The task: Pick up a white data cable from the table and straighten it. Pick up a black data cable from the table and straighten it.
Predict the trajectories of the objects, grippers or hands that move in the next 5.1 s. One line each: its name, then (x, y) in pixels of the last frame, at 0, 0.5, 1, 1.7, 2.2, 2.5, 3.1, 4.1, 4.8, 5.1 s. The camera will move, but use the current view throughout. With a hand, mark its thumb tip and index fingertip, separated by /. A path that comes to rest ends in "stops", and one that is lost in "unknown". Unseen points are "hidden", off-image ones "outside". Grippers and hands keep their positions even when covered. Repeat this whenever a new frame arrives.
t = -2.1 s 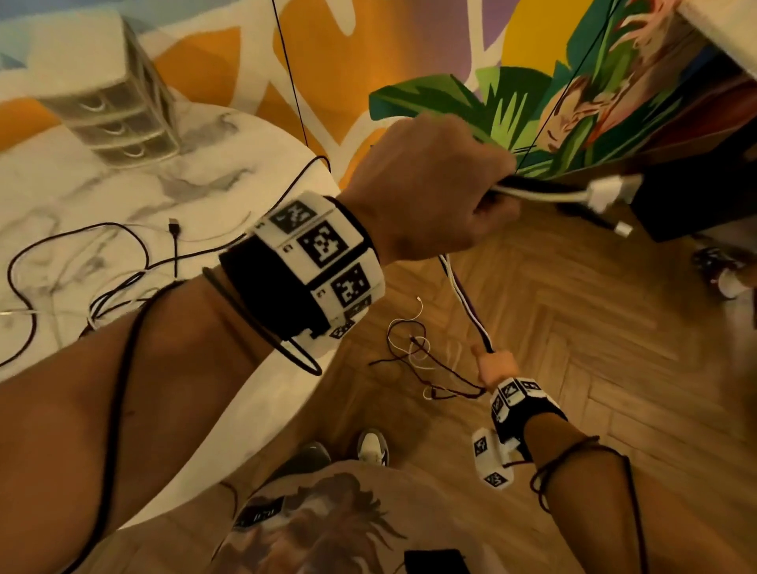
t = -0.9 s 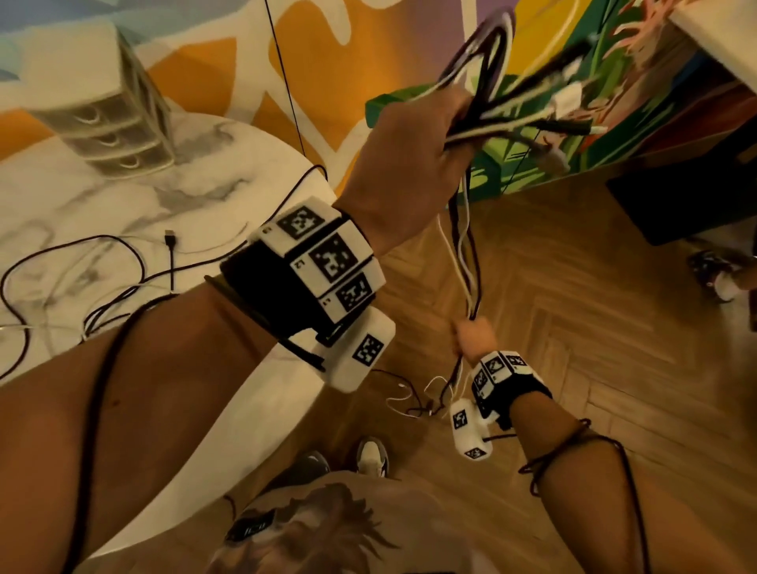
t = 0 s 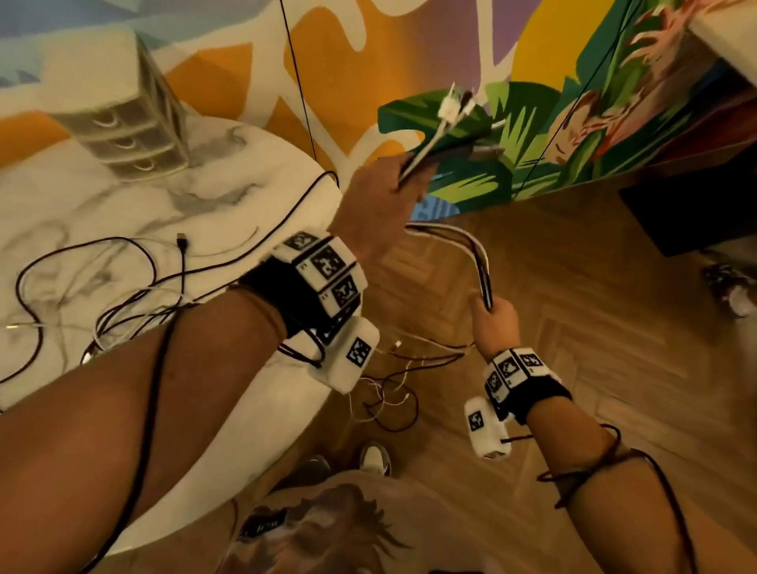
bundle of black and white cables: (455, 233) (479, 239) (462, 260) (392, 306) (350, 328) (339, 335) (321, 334) (246, 305) stops
black data cable: (101, 240) (101, 240) (101, 240) (101, 240) (101, 240) (101, 240) (100, 241) (104, 254) (49, 310) (48, 310)
left hand: (431, 162)/(427, 194) (492, 254)/(483, 269) (461, 299)/(463, 264) (415, 295)/(399, 276) (353, 324)/(354, 298) (231, 360)/(249, 336) (226, 358)/(234, 348) (200, 366)/(197, 347) (175, 302)/(187, 283) (209, 300)/(223, 300)
right hand: (473, 291)/(477, 317) (459, 278)/(448, 259) (422, 243)/(390, 276) (343, 309)/(348, 313) (332, 339)/(314, 346) (311, 332)/(291, 344) (293, 340)/(273, 361) (205, 312)/(199, 335) (209, 306)/(201, 346) (222, 323)/(209, 344)

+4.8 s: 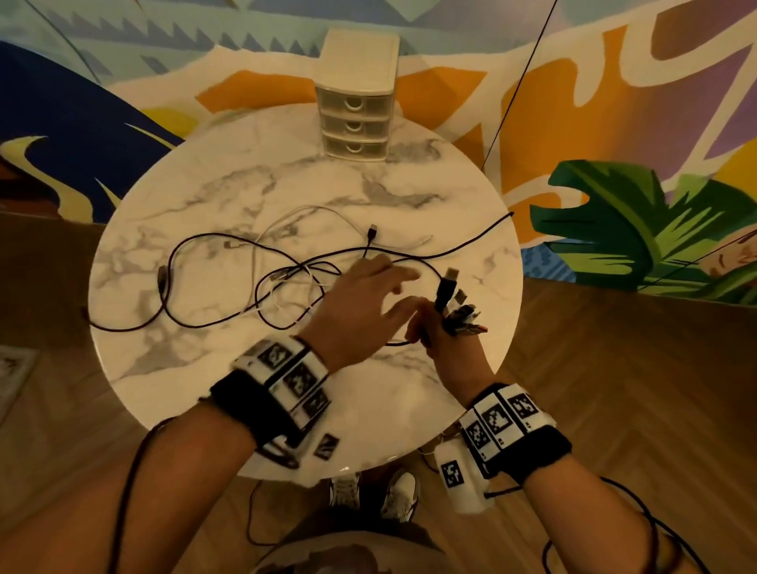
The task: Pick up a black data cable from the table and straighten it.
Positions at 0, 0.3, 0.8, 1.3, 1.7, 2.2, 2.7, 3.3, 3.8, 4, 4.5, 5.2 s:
bundle of black and white cables: (458, 320) (452, 315) (464, 314) (475, 306) (473, 313) (498, 324) (425, 298) (492, 299) (521, 302) (493, 300) (461, 288) (510, 290)
black data cable: (254, 244) (256, 244) (254, 245) (270, 254) (275, 256) (282, 317) (288, 338) (346, 295) (378, 280) (354, 229) (365, 314) (375, 231)
left hand: (415, 294)/(420, 278) (443, 303)/(446, 306) (425, 317)/(440, 278) (371, 349)/(366, 356) (377, 358)/(372, 368) (296, 325)/(293, 327) (373, 339)/(367, 334) (280, 334)/(279, 315) (272, 304)/(274, 318) (282, 261)/(289, 288) (301, 325)/(304, 328) (309, 295)/(305, 320)
right hand: (418, 302)/(408, 337) (418, 321)/(414, 338) (431, 298)/(415, 319) (436, 289)/(410, 297) (426, 299)/(425, 355) (479, 285)/(445, 330) (387, 297)/(365, 310) (471, 272)/(437, 301) (518, 261)/(464, 271) (469, 275)/(421, 305) (425, 270)/(386, 302) (502, 254)/(454, 284)

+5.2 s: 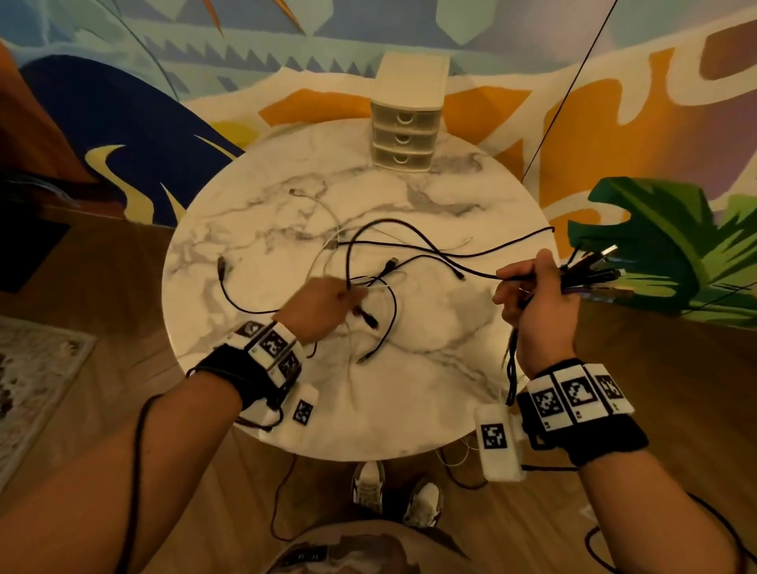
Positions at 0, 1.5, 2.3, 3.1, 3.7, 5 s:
bundle of black and white cables: (556, 284) outside (674, 414) outside (720, 306) (662, 332)
black data cable: (420, 234) (693, 467) hidden hidden hidden hidden
left hand: (364, 285)/(357, 308) (610, 468)/(602, 439) outside outside/(744, 395) outside outside/(752, 303)
right hand: (549, 251)/(502, 277) outside/(735, 402) (597, 415)/(611, 443) (699, 400)/(727, 415) (604, 408)/(608, 423) (636, 437)/(642, 451)

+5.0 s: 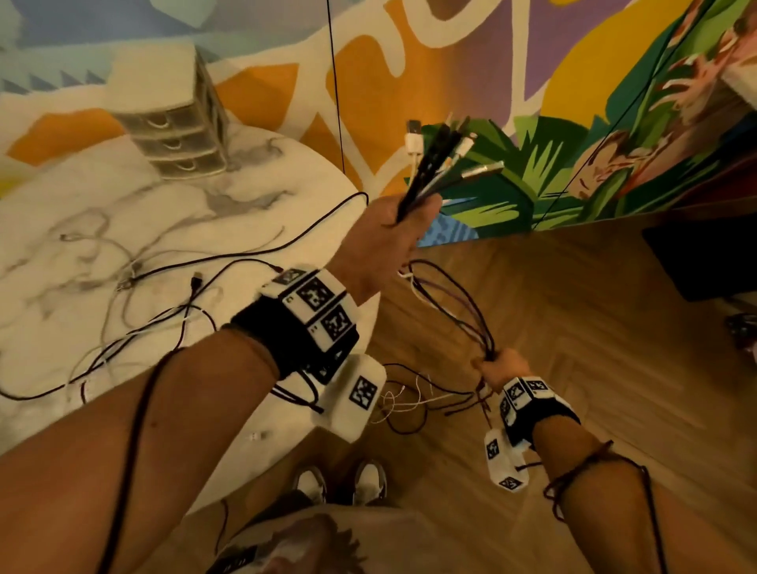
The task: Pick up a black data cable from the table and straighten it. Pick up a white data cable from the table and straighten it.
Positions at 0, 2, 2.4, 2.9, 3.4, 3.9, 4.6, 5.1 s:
bundle of black and white cables: (432, 266) (327, 342) (339, 350) (304, 345) (311, 341) (334, 322) (294, 293) (265, 299)
white data cable: (106, 337) (106, 337) (72, 396) (48, 399) (66, 388) (85, 374) (138, 285) (96, 307)
left hand: (435, 198)/(425, 226) (337, 320)/(340, 293) (225, 439)/(231, 418) (251, 347)/(243, 350) (280, 322)/(285, 325) (281, 321)/(290, 302) (195, 287)/(201, 306) (223, 348)/(237, 314)
right hand: (467, 361)/(479, 370) (317, 343)/(303, 370) (306, 349)/(283, 363) (264, 340)/(253, 366) (286, 350)/(279, 371) (303, 300)/(290, 331) (257, 280)/(239, 337) (233, 310)/(228, 331)

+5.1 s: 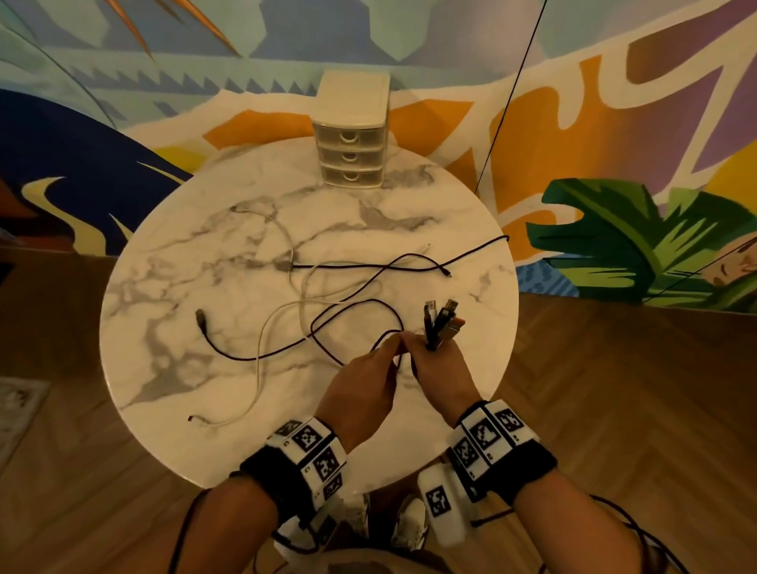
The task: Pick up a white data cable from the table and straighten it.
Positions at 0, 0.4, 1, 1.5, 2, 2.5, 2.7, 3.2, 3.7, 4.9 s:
bundle of black and white cables: (440, 328) (539, 317) (558, 328) (469, 331) (511, 314) (546, 309) (568, 342) (705, 504) outside (702, 410)
white data cable: (337, 308) (372, 347) (393, 310) (403, 321) (398, 329) (440, 387) (510, 379) (603, 456) hidden hidden
left hand: (394, 364)/(412, 335) (285, 350)/(286, 348) (298, 302)/(284, 331) (391, 327)/(367, 347) (291, 326)/(289, 331) (381, 459)/(371, 464) (501, 411)/(495, 385) (478, 471)/(472, 464) (750, 463)/(753, 477) (754, 427)/(686, 414)
right hand: (406, 330)/(400, 349) (507, 303)/(483, 316) (538, 307)/(516, 319) (424, 321)/(391, 318) (469, 300)/(440, 321) (519, 288)/(485, 304) (537, 324)/(501, 340) (751, 432)/(670, 424) outside/(709, 384) (641, 417)/(656, 427)

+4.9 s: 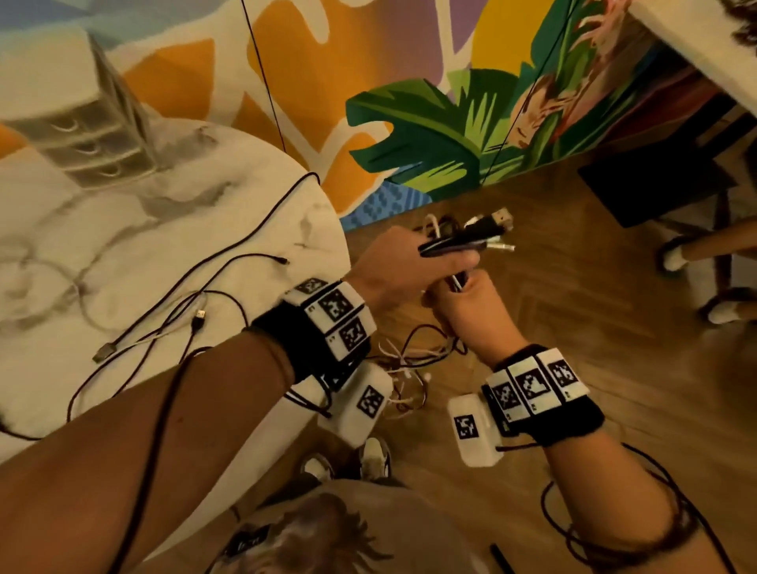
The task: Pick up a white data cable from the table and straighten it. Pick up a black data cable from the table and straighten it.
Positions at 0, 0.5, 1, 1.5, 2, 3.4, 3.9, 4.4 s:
bundle of black and white cables: (455, 260) (433, 205) (423, 169) (435, 225) (389, 258) (382, 362) (345, 320) (274, 327)
black data cable: (118, 355) (118, 355) (118, 355) (118, 355) (118, 355) (118, 355) (89, 396) (146, 400)
left hand: (483, 257)/(453, 269) (458, 126)/(442, 133) (448, 65)/(435, 51) (450, 225)/(434, 224) (381, 160)/(377, 189) (413, 288)/(403, 268) (174, 403)/(173, 379) (242, 404)/(243, 406)
right hand: (424, 289)/(428, 293) (436, 328)/(444, 339) (446, 325)/(450, 344) (410, 295)/(399, 256) (456, 341)/(462, 347) unknown

